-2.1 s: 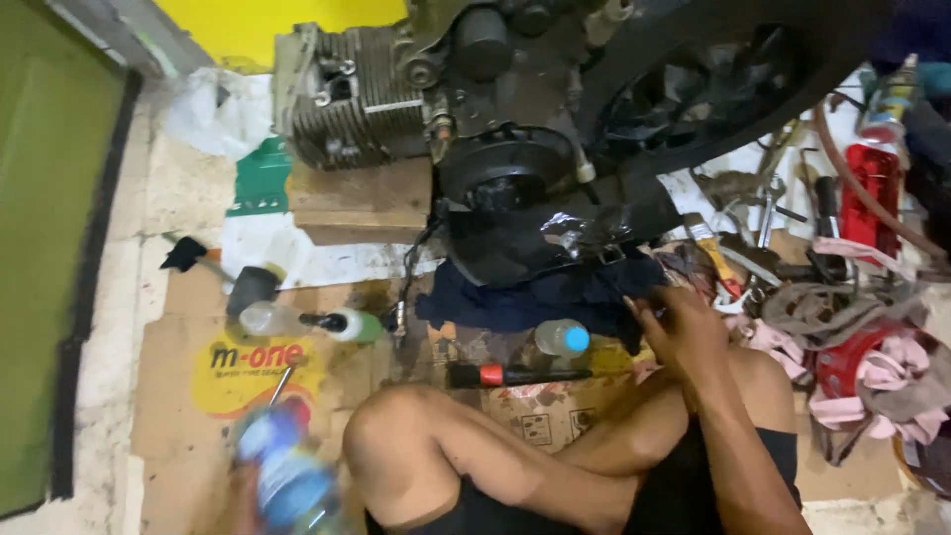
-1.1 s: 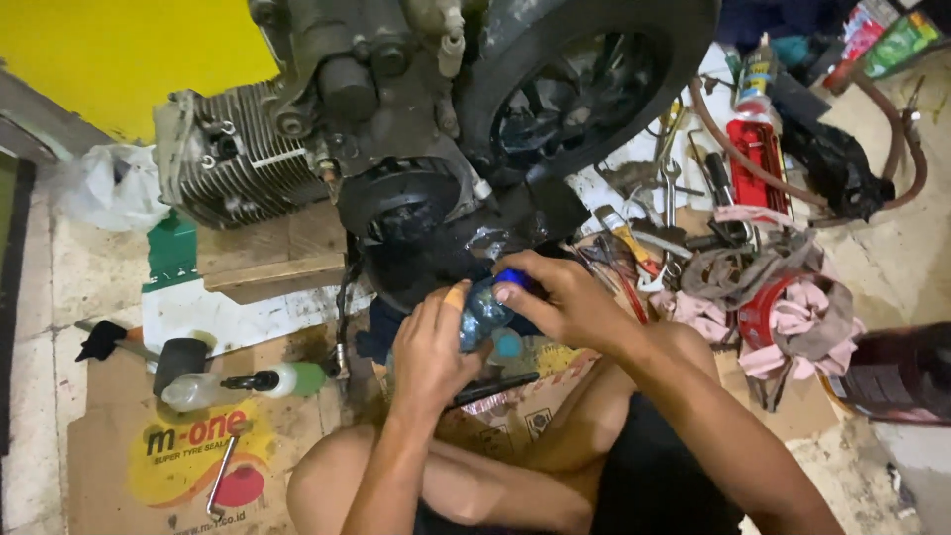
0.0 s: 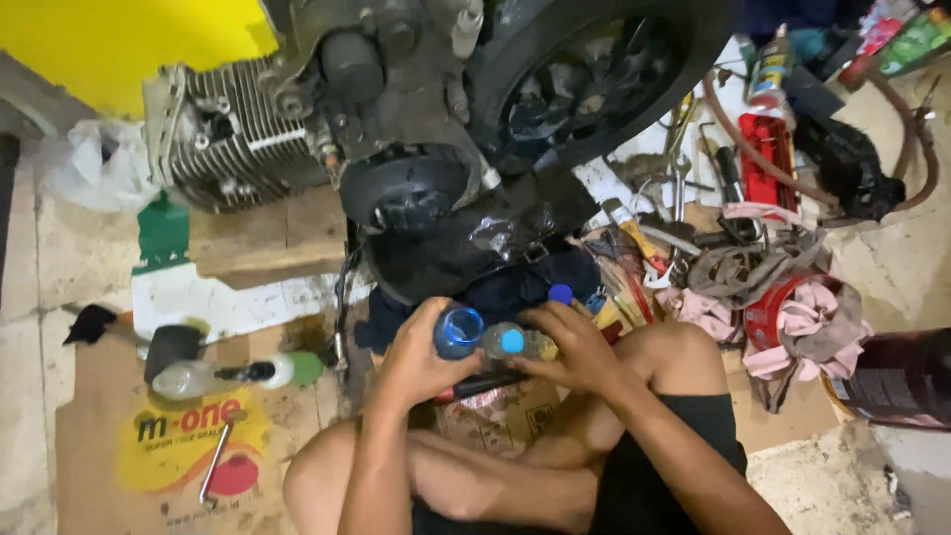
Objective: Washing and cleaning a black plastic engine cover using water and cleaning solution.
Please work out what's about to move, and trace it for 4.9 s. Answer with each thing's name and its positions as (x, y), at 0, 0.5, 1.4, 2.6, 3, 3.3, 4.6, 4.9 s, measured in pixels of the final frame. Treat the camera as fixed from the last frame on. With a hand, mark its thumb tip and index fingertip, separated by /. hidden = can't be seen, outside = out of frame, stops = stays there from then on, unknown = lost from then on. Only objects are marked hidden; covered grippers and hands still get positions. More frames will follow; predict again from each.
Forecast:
blue-tinted plastic bottle: (456, 333) (523, 375) (517, 380) (501, 365) (483, 322) (485, 321) stops
clear plastic bottle with light blue neck ring: (501, 342) (508, 327) (511, 327) (529, 314) (550, 303) (551, 300) (560, 279) (560, 276)
light blue bottle cap: (511, 342) (514, 319) hidden (590, 298) stops
left hand: (481, 366)/(462, 316) (523, 403)/(519, 354) (523, 413)/(529, 353) (515, 397)/(514, 339) (500, 349)/(488, 305) (507, 344)/(489, 305) stops
right hand: (513, 365)/(519, 319) (507, 336)/(535, 323) (526, 317)/(514, 318) (513, 349)/(516, 298) (556, 343)/(543, 275) (565, 339)/(550, 271) (581, 308)/(557, 246) (586, 300)/(557, 239)

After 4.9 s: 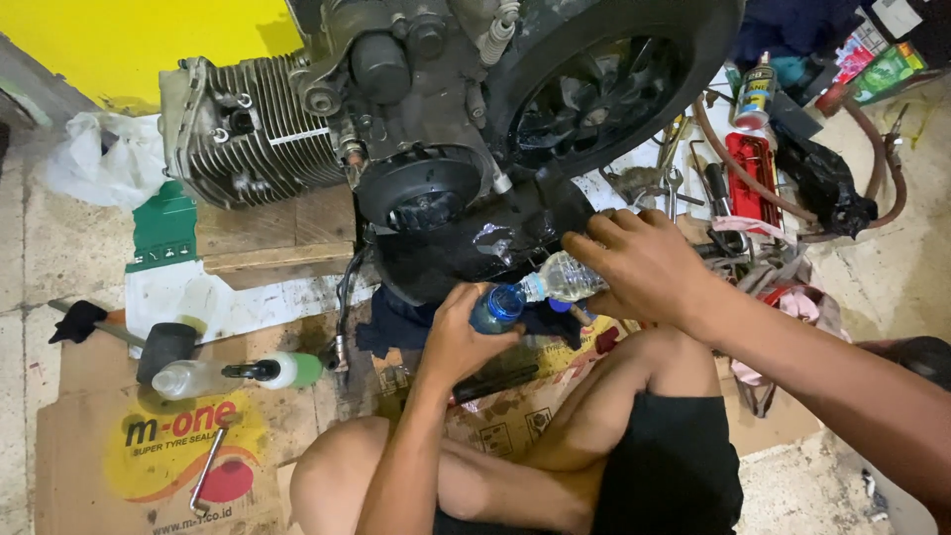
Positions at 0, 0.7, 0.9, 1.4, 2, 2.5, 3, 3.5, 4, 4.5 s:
blue-tinted plastic bottle: (496, 309) (494, 307) (494, 307) (495, 309) (495, 310) (486, 315) (491, 312) (488, 314) (496, 331) (503, 340)
clear plastic bottle with light blue neck ring: (568, 276) (567, 272) (567, 270) (559, 275) (555, 261) (553, 250) (582, 238) (588, 285) (555, 335) (557, 342)
left hand: (521, 337)/(499, 297) (519, 336)/(498, 293) (519, 335)/(496, 291) (523, 330)/(500, 293) (525, 326)/(501, 291) (519, 326)/(497, 298) (524, 325)/(497, 292) (513, 334)/(492, 300) (522, 352)/(508, 315) (525, 372)/(513, 314)
right hand: (595, 299)/(570, 239) (599, 292)/(571, 230) (598, 286)/(569, 228) (589, 288)/(553, 239) (576, 250)/(532, 242) (546, 295)/(535, 281) (541, 280)/(533, 261) (563, 324)/(574, 266) (547, 370)/(543, 313) (594, 362)/(580, 298)

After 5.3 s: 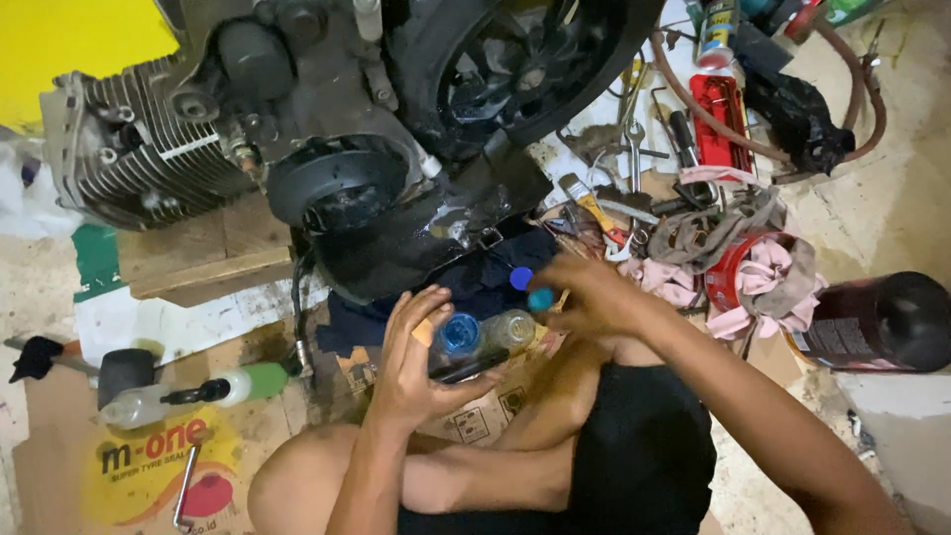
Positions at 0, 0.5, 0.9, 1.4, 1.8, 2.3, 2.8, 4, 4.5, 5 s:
clear plastic bottle with light blue neck ring: (510, 331) (503, 346) (527, 331) (532, 325) (535, 327) (537, 319) (706, 260) (558, 367) (545, 416) (284, 423)
light blue bottle cap: (539, 299) (539, 309) (539, 317) (544, 319) (549, 323) (557, 312) (767, 269) (587, 342) (605, 370) (530, 336)
left hand: (505, 376)/(454, 309) (532, 396)/(514, 361) (553, 370)/(525, 320) (552, 345)/(520, 300) (537, 350)/(525, 298) (546, 352)/(519, 295) (550, 377)/(538, 325) (565, 396)/(543, 349) (525, 475)/(535, 410) (363, 447)/(296, 373)
right hand: (547, 323)/(534, 289) (532, 340)/(515, 326) (533, 325)/(537, 282) (545, 342)/(569, 319) (549, 341)/(553, 304) (552, 328)/(575, 307) (749, 290)/(763, 264) (591, 359)/(588, 333) (646, 382)/(607, 367) (547, 341)/(536, 321)

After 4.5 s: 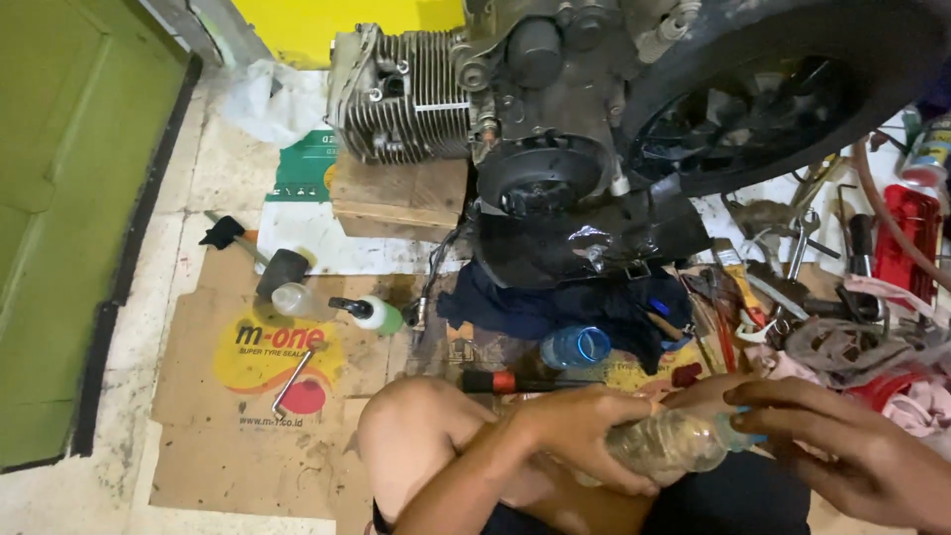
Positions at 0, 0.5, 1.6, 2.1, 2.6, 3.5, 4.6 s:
clear plastic bottle with light blue neck ring: (669, 443) (480, 343) (319, 349) (300, 349) stops
light blue bottle cap: (747, 425) (632, 369) stops
white spray bottle with green liquid: (377, 315) (377, 315) (377, 315) (375, 313) (380, 316) (386, 314) (395, 304)
black trigger spray head: (352, 306) (352, 306) (352, 306) (354, 300) (360, 296) (371, 299) (387, 281)
left hand: (638, 487)/(656, 434) (514, 394)/(480, 308) (353, 359)/(307, 350) (340, 371)/(302, 366) (395, 325)/(369, 306) (393, 327)/(350, 278) (398, 323)/(349, 277)
right hand: (777, 457)/(739, 425) (643, 382)/(637, 358) (394, 379)/(387, 339) (346, 324)/(359, 296) (363, 327)/(360, 309) (366, 316)/(352, 293) (376, 296)/(354, 292)

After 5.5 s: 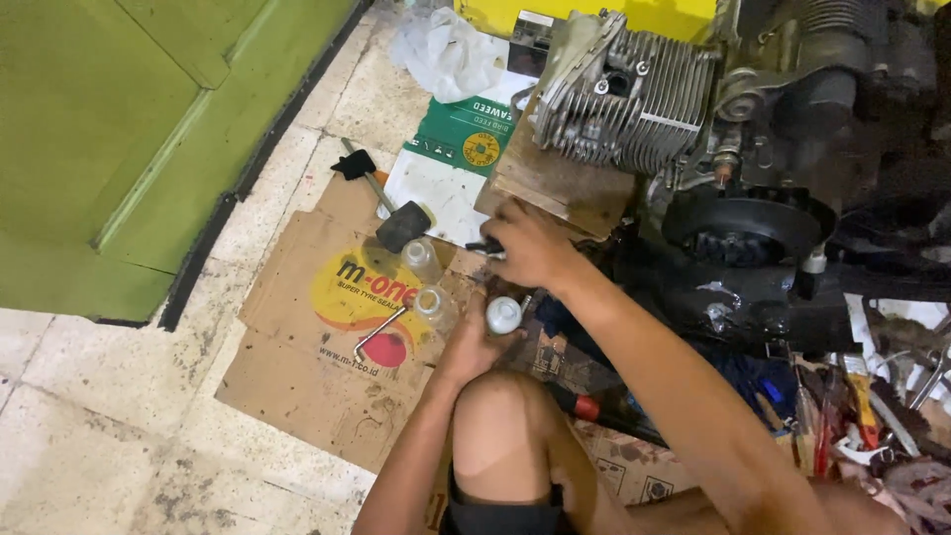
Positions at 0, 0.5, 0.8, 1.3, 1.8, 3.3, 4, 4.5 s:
black trigger spray head: (486, 247) (477, 257) (472, 263) (464, 272) stops
translucent uncapped plastic bottle: (422, 260) (425, 257) (426, 255) (563, 246) (932, 420) (912, 461) (912, 455) (921, 449)
right hand: (495, 260)/(486, 226) (447, 268)/(411, 235) (444, 268)/(413, 243) (544, 272)/(559, 221) (868, 433)/(927, 376) (813, 447)/(795, 424) (805, 444)/(788, 420) (803, 431)/(787, 419)

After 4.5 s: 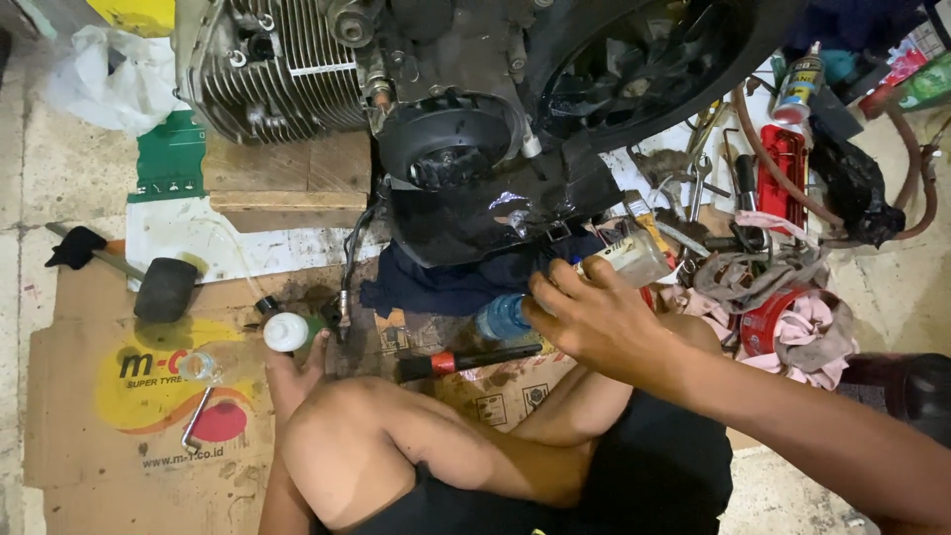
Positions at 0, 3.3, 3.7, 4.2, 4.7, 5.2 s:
white spray bottle with green liquid: (290, 333) (387, 224) (258, 329) (292, 334) (341, 318) (391, 286)
translucent uncapped plastic bottle: (614, 272) hidden hidden hidden (804, 80) (804, 80)
left hand: (334, 330)/(298, 324) (805, 313)/(801, 333) (292, 336)/(257, 313) (325, 355)/(289, 322) (353, 348)/(334, 299) (193, 410)/(47, 373)
right hand: (549, 302)/(533, 299) (832, 149)/(857, 124) (557, 277)/(562, 243) (351, 375)/(340, 312) (330, 358)/(338, 295) (378, 322)/(391, 262)

